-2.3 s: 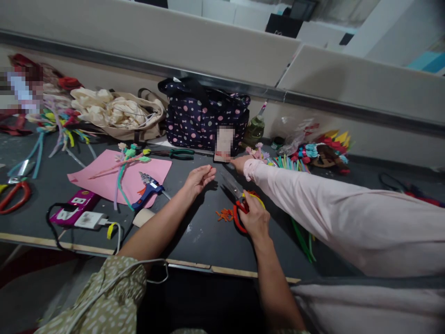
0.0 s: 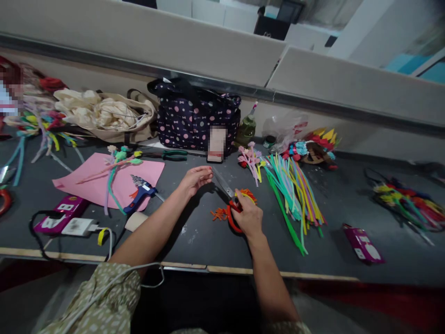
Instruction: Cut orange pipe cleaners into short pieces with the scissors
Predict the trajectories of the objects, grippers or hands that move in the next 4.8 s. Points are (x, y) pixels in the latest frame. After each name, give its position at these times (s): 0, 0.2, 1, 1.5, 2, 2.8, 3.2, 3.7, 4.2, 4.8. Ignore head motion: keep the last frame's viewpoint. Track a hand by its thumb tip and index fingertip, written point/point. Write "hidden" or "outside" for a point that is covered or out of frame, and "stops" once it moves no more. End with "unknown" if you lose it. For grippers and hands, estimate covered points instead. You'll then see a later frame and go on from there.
scissors with red and yellow handles: (232, 199) (232, 201) (232, 200) (231, 200) (231, 200) (231, 198) (231, 200) (230, 199) (235, 208) (244, 219)
short orange pipe cleaner piece: (211, 172) (210, 172) (211, 173) (210, 173) (208, 172) (204, 168) (204, 168) (194, 162) (194, 177) (197, 176)
left hand: (212, 172)/(211, 169) (212, 172)/(211, 170) (213, 173)/(211, 171) (213, 174)/(211, 171) (210, 174)/(209, 171) (206, 170)/(203, 166) (206, 170)/(204, 166) (196, 161)/(195, 158) (192, 180)/(192, 179) (217, 194)/(213, 186)
right hand: (234, 205)/(236, 190) (234, 205)/(236, 191) (234, 205)/(235, 192) (234, 205)/(234, 193) (234, 206)/(235, 191) (236, 204)/(237, 190) (236, 203)/(236, 190) (235, 206)/(235, 193) (241, 215)/(240, 202) (251, 227)/(249, 211)

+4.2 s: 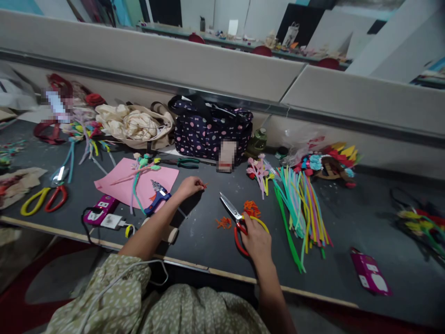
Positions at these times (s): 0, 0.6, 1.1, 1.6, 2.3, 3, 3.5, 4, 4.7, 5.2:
scissors with red and yellow handles: (238, 219) (246, 231) (275, 249) (278, 251) (251, 237) (233, 220) (236, 221) (233, 223) stops
short orange pipe cleaner piece: hidden hidden hidden (247, 210) (230, 206) (213, 197) stops
left hand: (202, 188)/(202, 187) (223, 205)/(220, 196) (236, 211)/(237, 212) (246, 218)/(246, 216) (235, 209)/(233, 209) (216, 199)/(215, 198) stops
right hand: (244, 226)/(245, 214) (251, 239)/(251, 224) (277, 258)/(281, 244) (279, 262)/(285, 249) (254, 250)/(256, 234) (235, 229)/(237, 215) (237, 230)/(240, 216) (234, 232)/(236, 218) stops

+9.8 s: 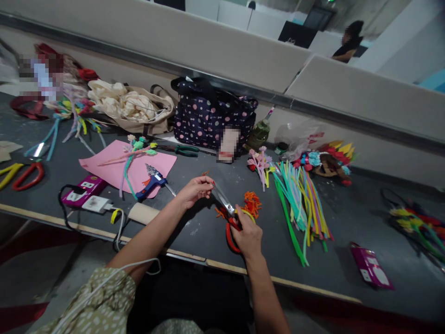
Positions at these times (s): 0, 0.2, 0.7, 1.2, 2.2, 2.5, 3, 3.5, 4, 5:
scissors with red and yellow handles: (232, 212) (232, 213) (231, 213) (235, 211) (240, 209) (240, 209) (247, 206) (252, 206) (262, 208) (271, 210)
short orange pipe cleaner piece: (212, 184) (212, 184) (212, 184) (211, 183) (208, 174) stops
left hand: (215, 187)/(212, 184) (215, 187)/(212, 184) (215, 187)/(212, 185) (213, 184)/(210, 183) (210, 179)/(207, 177) (209, 175)/(205, 174) (223, 205)/(224, 202) (222, 200)/(219, 199) (236, 206)/(243, 200) (245, 211)/(256, 195)
right hand: (235, 221)/(236, 206) (236, 220)/(236, 207) (236, 221)/(236, 207) (238, 220)/(240, 205) (243, 218)/(247, 203) (244, 217)/(248, 203) (246, 215)/(254, 202) (248, 214)/(258, 202) (256, 214)/(268, 205) (267, 214)/(276, 206)

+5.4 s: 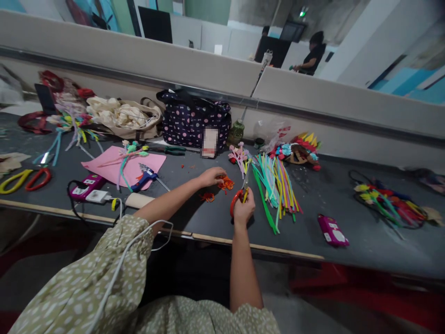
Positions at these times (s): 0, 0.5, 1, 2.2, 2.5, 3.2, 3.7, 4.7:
scissors with red and yellow handles: (243, 189) (241, 191) (237, 191) (226, 191) (224, 193) (221, 216) (212, 219) (210, 215)
short orange pipe cleaner piece: (224, 178) (220, 181) hidden (199, 182) (198, 182) (195, 194) (192, 193) (192, 190)
left hand: (223, 183)/(226, 179) (218, 188)/(220, 188) unknown
right hand: (240, 194)/(248, 188) (239, 195)/(247, 191) (234, 195)/(240, 191) (225, 197)/(231, 191) (223, 197)/(229, 190) (220, 224)/(226, 216) (212, 226)/(218, 221) (211, 219)/(215, 216)

